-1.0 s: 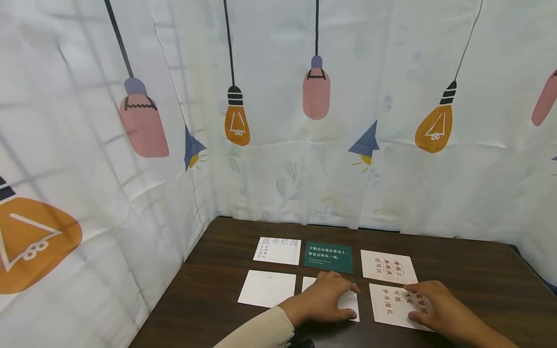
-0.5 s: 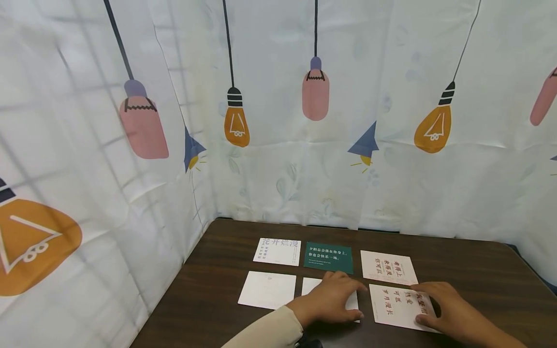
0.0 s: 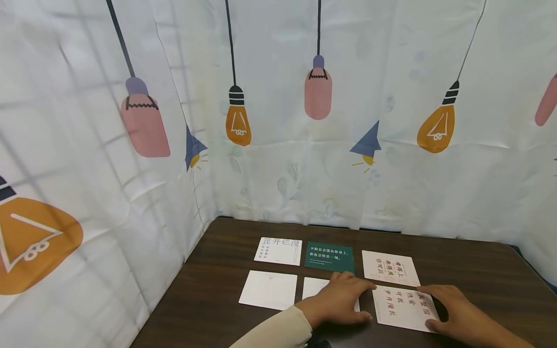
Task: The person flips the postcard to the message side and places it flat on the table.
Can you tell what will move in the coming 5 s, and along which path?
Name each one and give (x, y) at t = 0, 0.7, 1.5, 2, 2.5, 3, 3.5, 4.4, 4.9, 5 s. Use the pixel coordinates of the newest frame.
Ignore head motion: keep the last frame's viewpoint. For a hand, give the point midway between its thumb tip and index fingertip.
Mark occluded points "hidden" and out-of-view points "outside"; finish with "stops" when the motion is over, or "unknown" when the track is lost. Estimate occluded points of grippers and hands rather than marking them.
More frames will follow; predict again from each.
pink postcard with red lettering: (405, 308) (403, 308) (403, 307) (403, 307) (402, 301) (401, 296) (403, 293) (400, 300) (401, 303) (401, 304)
left hand: (369, 306) (372, 305) (370, 307) (370, 303) (367, 286) (365, 295) (367, 290) (363, 301) (364, 303) (366, 306)
right hand: (416, 312) (418, 312) (418, 310) (419, 305) (426, 298) (427, 300) (431, 301) (428, 309) (426, 314) (426, 315)

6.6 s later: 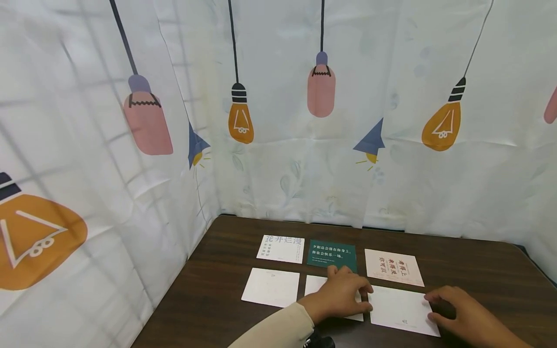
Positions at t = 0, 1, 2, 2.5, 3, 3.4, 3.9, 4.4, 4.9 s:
left hand: (367, 306) (337, 286) (310, 271) (295, 265) (278, 259) (267, 253) (256, 249) stops
right hand: (423, 315) (391, 290) (360, 273) (348, 269) (335, 265) (325, 262) (313, 259) (304, 254) (294, 252)

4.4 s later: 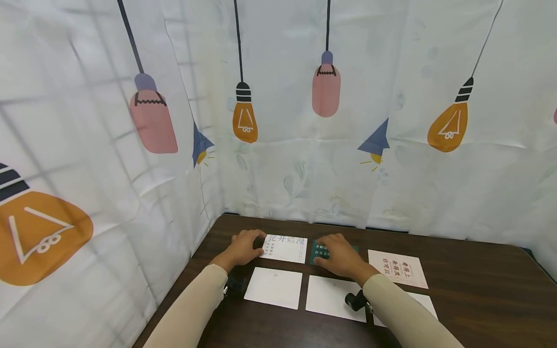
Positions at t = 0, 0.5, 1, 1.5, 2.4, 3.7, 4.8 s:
right hand: (307, 254) (297, 252) (294, 249) (293, 249) (292, 247) (296, 251) (297, 252)

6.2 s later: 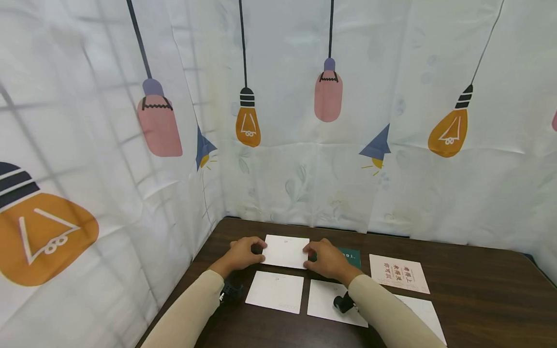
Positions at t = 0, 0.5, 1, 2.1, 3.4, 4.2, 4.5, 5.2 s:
left hand: (256, 255) (255, 257) (255, 258) (262, 255) (288, 258) (298, 258) (303, 259) (309, 257)
right hand: (295, 262) (293, 264) (293, 264) (303, 261) (331, 261) (347, 261) stops

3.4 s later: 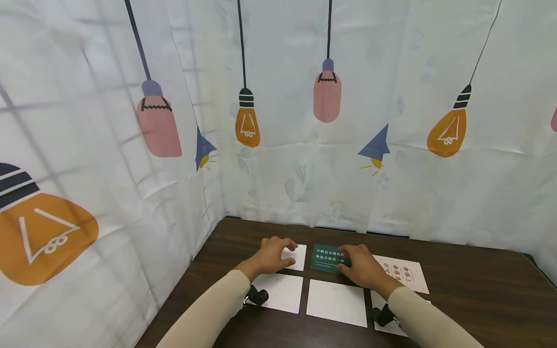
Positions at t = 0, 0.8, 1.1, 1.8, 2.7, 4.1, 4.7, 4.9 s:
left hand: (288, 257) (298, 258) (302, 258) (309, 257) (309, 257) (311, 252) (308, 245) (307, 244)
right hand: (330, 261) (346, 261) (350, 261) (349, 261) (346, 261) (347, 259) (350, 252) (353, 252)

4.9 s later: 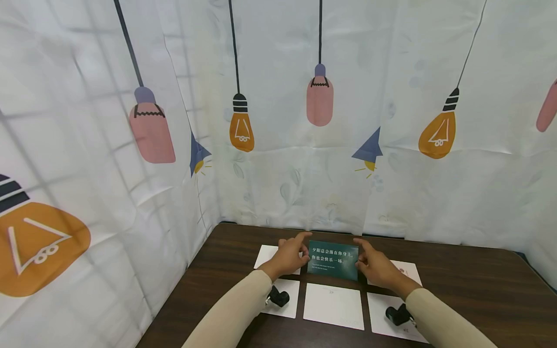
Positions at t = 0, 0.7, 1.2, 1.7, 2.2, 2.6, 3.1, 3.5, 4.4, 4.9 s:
left hand: (303, 247) (301, 260) (302, 259) (302, 261) (302, 259) (305, 265) (304, 269) (304, 270) (309, 265) (320, 268)
right hand: (348, 254) (353, 266) (352, 267) (350, 267) (350, 267) (347, 269) (346, 275) (346, 276) (351, 274) (362, 275)

